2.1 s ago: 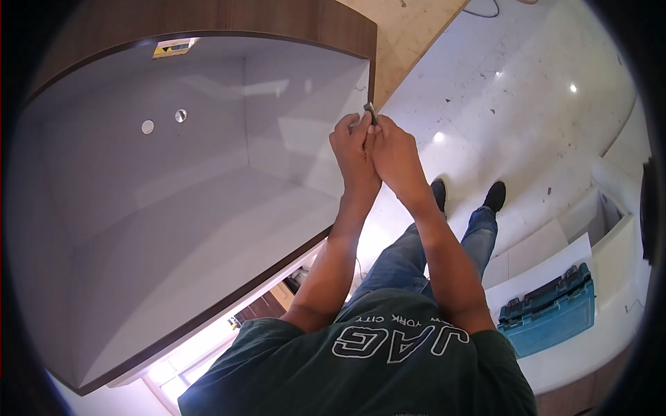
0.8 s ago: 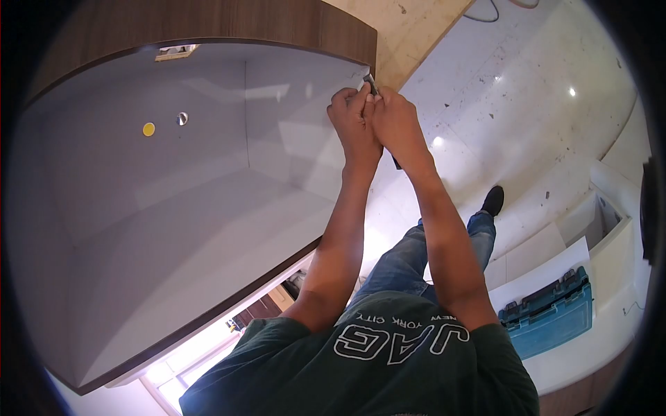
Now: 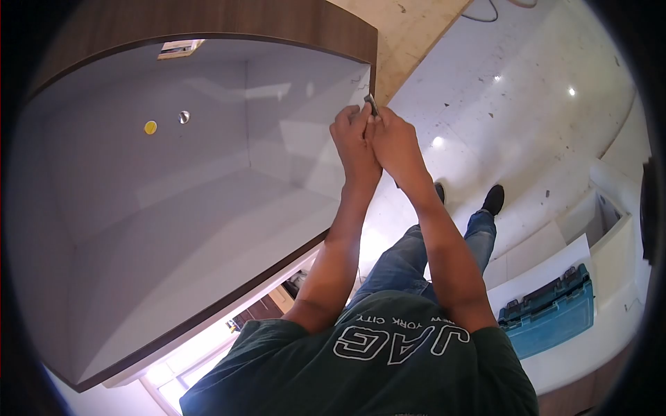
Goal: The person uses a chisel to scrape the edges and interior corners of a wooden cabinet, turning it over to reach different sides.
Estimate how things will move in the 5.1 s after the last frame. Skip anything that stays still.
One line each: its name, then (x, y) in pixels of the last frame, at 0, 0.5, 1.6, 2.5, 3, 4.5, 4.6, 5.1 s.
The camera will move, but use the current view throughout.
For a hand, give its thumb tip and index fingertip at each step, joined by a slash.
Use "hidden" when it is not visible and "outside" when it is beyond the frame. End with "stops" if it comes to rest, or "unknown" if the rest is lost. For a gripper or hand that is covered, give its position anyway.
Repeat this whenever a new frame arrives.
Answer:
black-handled metal chisel: (377, 114) (376, 114) (378, 113) (379, 104) (378, 101) (387, 114) stops
left hand: (374, 118)/(372, 103) (374, 117)/(371, 103) (375, 115)/(374, 100) (376, 105)/(374, 91) (376, 103)/(373, 89) stops
right hand: (375, 113)/(376, 120) (373, 114)/(376, 119) (375, 111)/(376, 117) (373, 103)/(379, 110) (372, 101)/(377, 106) (399, 136)/(396, 110) stops

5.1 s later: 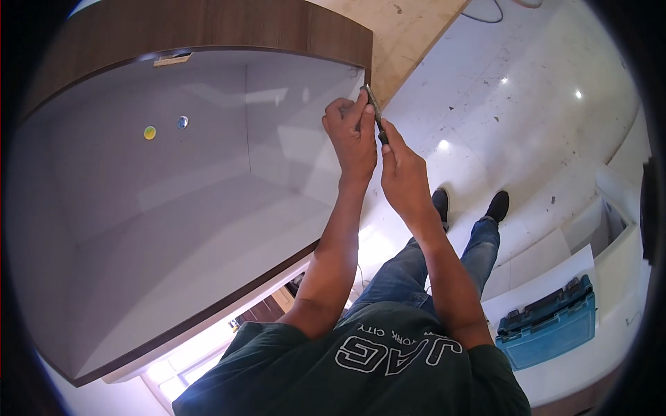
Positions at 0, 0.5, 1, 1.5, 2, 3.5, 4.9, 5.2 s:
black-handled metal chisel: (379, 123) (377, 119) (374, 118) (373, 116) (373, 116) (373, 115) (374, 108) (443, 176)
left hand: (370, 106)/(368, 92) (368, 102)/(361, 89) (362, 94)/(352, 97) (364, 85)/(357, 95) (365, 83)/(357, 94) (368, 79)/(354, 98) (367, 76)/(356, 99) (338, 74)/(327, 80)
right hand: (389, 144)/(385, 120) (385, 141)/(382, 116) (379, 141)/(381, 115) (379, 141)/(381, 116) (377, 137)/(378, 113) (376, 134)/(378, 109) (378, 131)/(382, 105) (443, 200)/(448, 177)

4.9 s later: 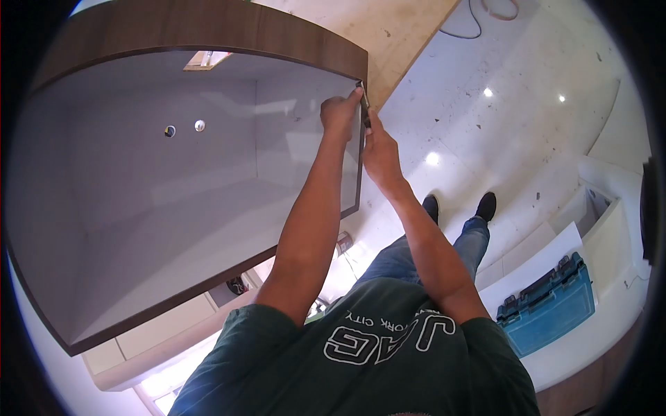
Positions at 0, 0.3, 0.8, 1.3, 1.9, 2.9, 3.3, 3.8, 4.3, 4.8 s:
black-handled metal chisel: (366, 112) (425, 164) (466, 200) (465, 226) (469, 218) (448, 282) (436, 256) (374, 173) (374, 168) (395, 182)
left hand: (360, 88)/(352, 107) (338, 86)/(329, 92) (390, 134)/(379, 116) (357, 147)/(355, 133) (364, 177)/(360, 159) (452, 280)/(456, 279) (406, 249)/(413, 237) (369, 240)/(377, 231) (366, 250)/(371, 243) (366, 224)/(366, 196)
right hand: (370, 129)/(373, 109) (427, 183)/(429, 165) (467, 216)/(469, 198) (464, 237)/(467, 224) (468, 231)/(467, 219) (441, 288)/(444, 277) (430, 260)/(442, 238) (377, 176)/(371, 155) (376, 169)/(373, 150) (390, 184)/(396, 166)

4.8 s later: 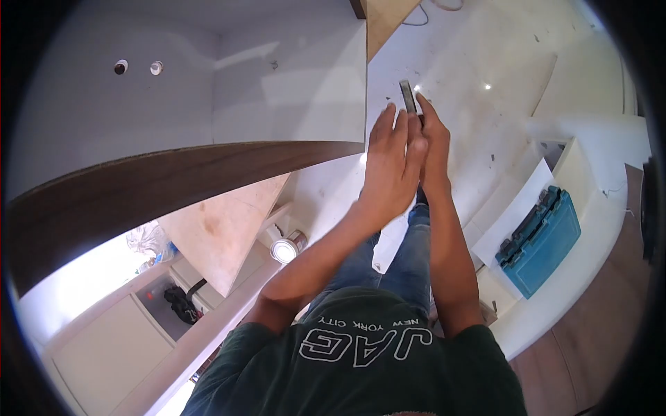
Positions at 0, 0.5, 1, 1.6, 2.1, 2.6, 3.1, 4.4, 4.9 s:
black-handled metal chisel: (412, 112) (376, 88) (375, 79) (375, 84) (377, 79) (377, 75) (376, 69) (375, 56) (375, 50)
left hand: (416, 141)/(404, 113) (403, 97)/(375, 93) (408, 97)/(376, 84) (401, 109)/(377, 90) (403, 95)/(382, 83) (401, 93)/(378, 81) (398, 87)/(378, 76) (392, 72)/(374, 62) (391, 65)/(374, 55)
right hand: (410, 114)/(410, 97) (381, 109)/(374, 97) (380, 122)/(379, 99) (378, 128)/(378, 110) (379, 124)/(379, 108) (382, 115)/(379, 103) (382, 112)/(380, 98) (382, 97)/(379, 87) (383, 88)/(380, 78)

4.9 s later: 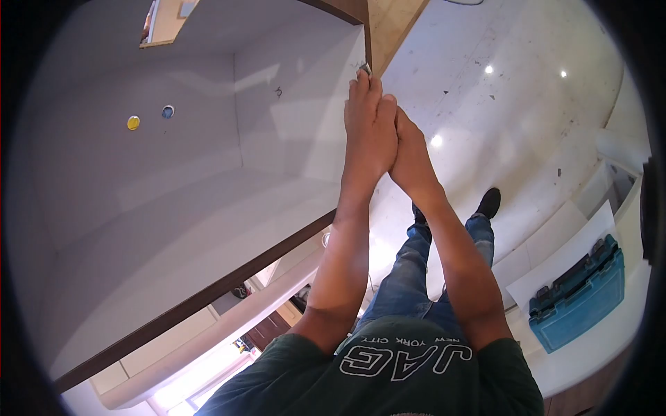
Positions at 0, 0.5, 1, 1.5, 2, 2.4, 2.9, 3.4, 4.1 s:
black-handled metal chisel: (368, 73) (370, 83) (369, 68) (369, 68) (370, 74) (370, 63) (368, 67) (370, 75) (369, 58)
left hand: (387, 96)/(374, 76) (387, 107)/(375, 85) (385, 91)/(372, 73) (384, 89)/(373, 70) (386, 95)/(375, 74) (387, 86)/(374, 68) (382, 90)/(373, 70) (384, 96)/(374, 74) (383, 81)/(372, 62)
right hand: (381, 127)/(382, 110) (380, 133)/(382, 116) (379, 123)/(378, 106) (377, 121)/(378, 106) (376, 123)/(381, 106) (378, 118)/(381, 103) (377, 121)/(379, 105) (378, 122)/(380, 109) (377, 110)/(379, 97)

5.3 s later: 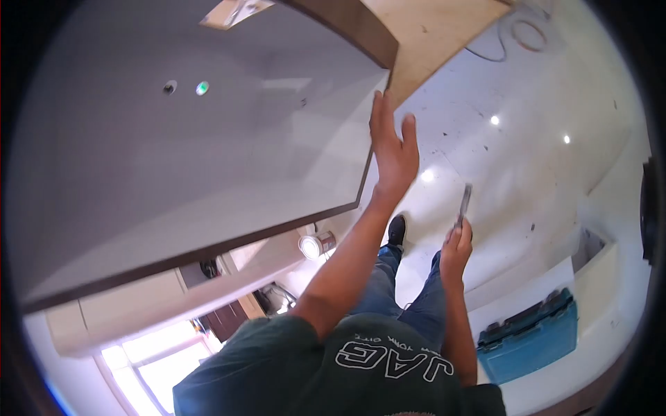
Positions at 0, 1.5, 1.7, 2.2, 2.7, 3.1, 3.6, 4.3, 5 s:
black-handled metal chisel: (461, 216) (436, 155) (417, 141) (406, 123) (400, 116) (393, 127) (390, 128) (391, 132) (387, 137)
left hand: (406, 113)/(386, 90) (381, 186)/(361, 163) (387, 160)/(390, 158) (376, 135)/(383, 130) (374, 133)/(377, 131) (371, 146)/(374, 142) (368, 149)/(372, 146) unknown
right hand: (458, 224)/(457, 213) (437, 155)/(431, 142) (418, 141)/(408, 130) (413, 122)/(391, 118) (409, 109)/(394, 112) (404, 118)/(387, 123) (400, 121)/(382, 126) (399, 125)/(382, 130) (398, 131)/(381, 135)

